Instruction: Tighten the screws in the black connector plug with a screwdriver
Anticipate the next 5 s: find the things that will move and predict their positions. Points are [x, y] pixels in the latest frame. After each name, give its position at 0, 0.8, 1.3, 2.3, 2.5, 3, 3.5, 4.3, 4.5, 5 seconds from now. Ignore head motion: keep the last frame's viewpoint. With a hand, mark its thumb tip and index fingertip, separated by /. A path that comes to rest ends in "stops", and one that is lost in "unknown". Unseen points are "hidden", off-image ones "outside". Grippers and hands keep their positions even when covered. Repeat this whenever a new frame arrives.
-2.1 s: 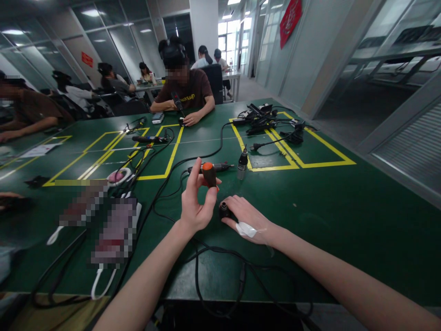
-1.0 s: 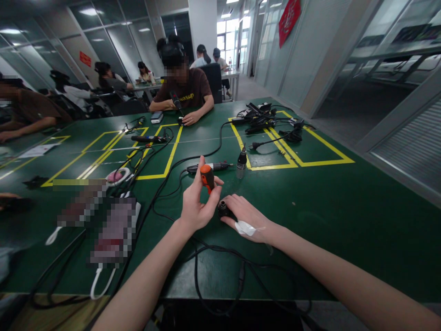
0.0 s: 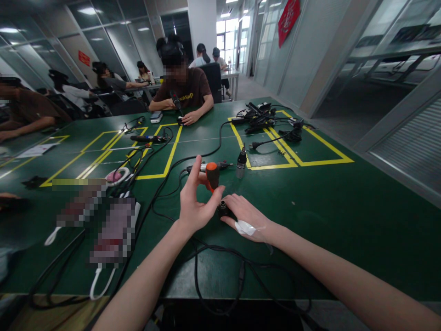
left hand: [221, 187]/[200, 156] [214, 185]/[198, 157] [216, 184]/[203, 159] [215, 186]/[202, 160] [214, 183]/[201, 158] [216, 185]/[203, 160] [211, 185]/[202, 160] [215, 184]/[202, 160] [211, 184]/[200, 158] [211, 183]/[200, 157]

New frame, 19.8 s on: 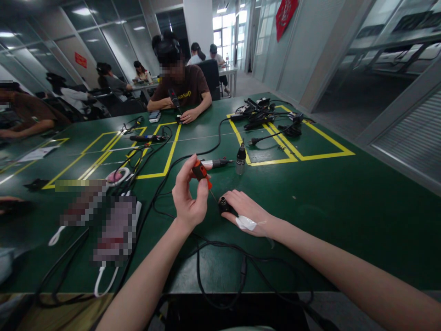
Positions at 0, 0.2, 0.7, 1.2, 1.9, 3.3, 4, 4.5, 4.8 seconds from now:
left hand: [206, 181]/[195, 157] [211, 178]/[195, 155] [210, 179]/[194, 156] [206, 180]/[194, 155] [209, 180]/[194, 154] [212, 179]/[189, 151] [215, 180]/[198, 155] [215, 178]/[195, 153] [211, 178]/[194, 151]

